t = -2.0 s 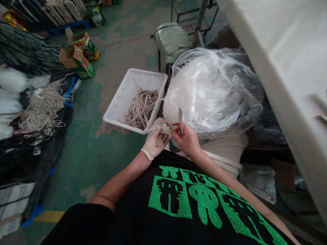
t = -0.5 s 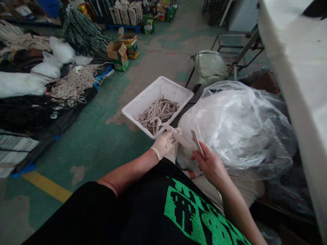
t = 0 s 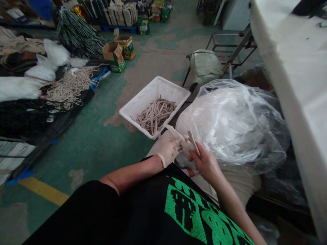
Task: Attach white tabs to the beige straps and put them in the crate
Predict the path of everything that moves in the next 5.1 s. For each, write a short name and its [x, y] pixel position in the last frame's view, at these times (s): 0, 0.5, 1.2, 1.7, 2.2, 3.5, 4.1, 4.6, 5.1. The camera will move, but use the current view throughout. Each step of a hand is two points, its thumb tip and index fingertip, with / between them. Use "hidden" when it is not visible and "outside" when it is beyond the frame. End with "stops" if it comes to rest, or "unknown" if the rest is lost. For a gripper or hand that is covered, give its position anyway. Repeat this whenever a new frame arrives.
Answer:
beige strap: [179, 137] [181, 140] [187, 152] [194, 157] [185, 148] [195, 179] [190, 164] [156, 101] hidden
beige strap: [195, 144] [194, 142] [207, 157] [213, 179] [197, 165] [229, 135] [276, 155] [230, 190] [205, 171]
translucent white sleeve: [169, 129] [172, 135] [176, 144] [177, 142] [175, 141] [191, 179] [177, 170] [155, 117] hidden
right hand: [191, 151]/[188, 140] [190, 150]/[187, 139] [204, 165]/[196, 156] [204, 174]/[205, 165] [198, 165]/[193, 162] [223, 144]/[212, 140] [247, 154]/[239, 149] [183, 148]/[179, 139] [201, 167]/[194, 163]

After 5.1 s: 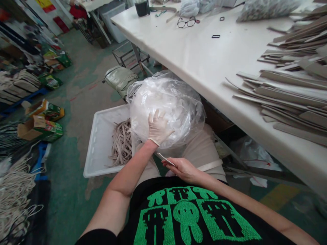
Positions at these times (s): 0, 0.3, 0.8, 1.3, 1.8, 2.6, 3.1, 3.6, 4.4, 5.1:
beige strap: [171, 163] [179, 152] [171, 137] [162, 143] [153, 133] [174, 161] [173, 160] [171, 160] [119, 185] [123, 171]
translucent white sleeve: hidden hidden [157, 149] [157, 161] [153, 156] [162, 153] [165, 150] [162, 148] [99, 184] [112, 171]
left hand: [173, 129]/[170, 125] [163, 123]/[164, 125] [155, 146]/[156, 144] [158, 172]/[161, 161] [156, 165]/[159, 162] [160, 147]/[160, 148] [166, 149]/[165, 148] [166, 157]/[167, 155] [105, 183]/[108, 174] [123, 170]/[125, 162]
right hand: [165, 165]/[161, 165] [174, 157]/[168, 157] [164, 143]/[159, 147] [154, 154]/[156, 158] [147, 145]/[146, 145] [170, 168]/[175, 182] [170, 169]/[174, 180] [165, 168]/[168, 179] [125, 189]/[126, 187] [134, 171]/[126, 162]

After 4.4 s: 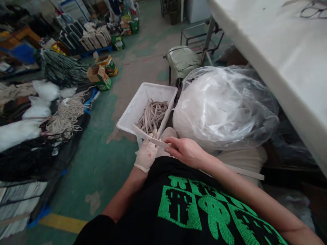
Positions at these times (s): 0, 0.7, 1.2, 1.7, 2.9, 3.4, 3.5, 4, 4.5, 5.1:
beige strap: [159, 144] [164, 136] [174, 138] [190, 154] [182, 162] [197, 160] [196, 158] [204, 140] hidden hidden
translucent white sleeve: [143, 134] [153, 131] [158, 132] [161, 131] [173, 151] [189, 168] [190, 166] [187, 154] hidden hidden
left hand: [146, 136]/[152, 131] [163, 136]/[166, 131] [168, 135]/[170, 130] [162, 132]/[167, 128] [154, 122]/[155, 117] [192, 141]/[193, 138] [192, 139]/[194, 133] [194, 149]/[192, 155] unknown
right hand: [167, 149]/[166, 148] [177, 142]/[171, 131] [180, 141]/[174, 131] [199, 185]/[186, 156] [230, 163]/[223, 170] [210, 116]/[200, 120] [202, 121]/[194, 123] [237, 123]/[231, 123] [184, 151]/[177, 143] [204, 156]/[197, 153]

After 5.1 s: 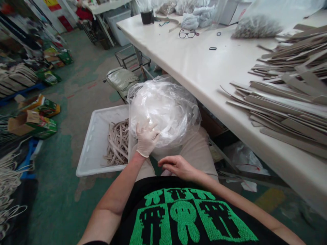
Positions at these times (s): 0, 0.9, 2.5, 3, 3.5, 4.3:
beige strap: hidden hidden hidden [223, 96] [151, 164] [147, 159]
bunch of beige straps: hidden hidden [319, 108] [254, 89] [157, 172] [144, 170]
translucent white sleeve: hidden [171, 137] hidden hidden [126, 154] [135, 153]
left hand: [159, 135]/[160, 136] [164, 151]/[164, 154] unknown
right hand: [162, 165]/[157, 164] [166, 140]/[168, 147] [317, 113]/[313, 108] [252, 97]/[238, 108] [154, 179]/[161, 188] [147, 171]/[152, 177]

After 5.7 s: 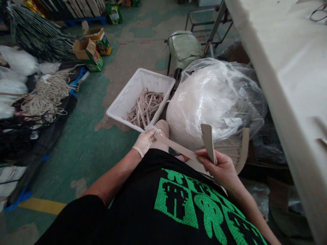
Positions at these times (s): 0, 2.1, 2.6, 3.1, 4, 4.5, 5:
beige strap: [178, 148] [172, 133] [178, 133] [175, 131] [190, 142] [192, 162] [185, 168]
bunch of beige straps: [209, 146] [188, 137] [209, 133] [199, 141] [202, 166] [278, 184] [234, 127]
translucent white sleeve: [151, 129] hidden hidden [164, 123] [181, 133] [179, 147] [180, 166]
right hand: [196, 157]/[194, 155] [189, 142]/[185, 130] [196, 144]/[191, 133] [194, 147]/[190, 141] [204, 163]/[199, 159] [242, 187]/[229, 187] [226, 126]/[212, 121]

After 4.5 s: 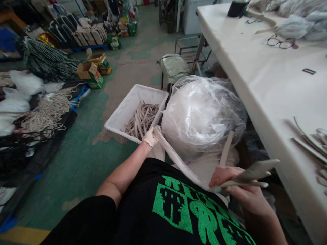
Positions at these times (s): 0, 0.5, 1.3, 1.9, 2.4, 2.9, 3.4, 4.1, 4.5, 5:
beige strap: [183, 167] [177, 173] [206, 144] [153, 140] [68, 82] hidden hidden hidden hidden hidden
bunch of beige straps: [248, 177] [214, 132] [242, 129] [258, 147] [283, 177] [319, 219] [255, 175] [187, 140] [192, 132] [184, 122]
translucent white sleeve: [171, 153] [172, 172] [194, 152] [168, 143] [90, 93] hidden hidden hidden hidden hidden
translucent white sleeve: hidden hidden hidden hidden hidden hidden hidden [174, 135] [179, 140] [173, 134]
left hand: [155, 127]/[159, 125] [177, 147]/[177, 139] [192, 156]/[190, 161] [132, 121]/[136, 118] [52, 77]/[55, 67] [172, 98]/[169, 92] [216, 123]/[221, 125] [171, 121]/[176, 118] [175, 146]/[175, 140] [171, 142]/[173, 144]
right hand: [220, 183]/[213, 186] [206, 131]/[197, 127] [218, 135]/[214, 136] [242, 142]/[232, 141] unknown

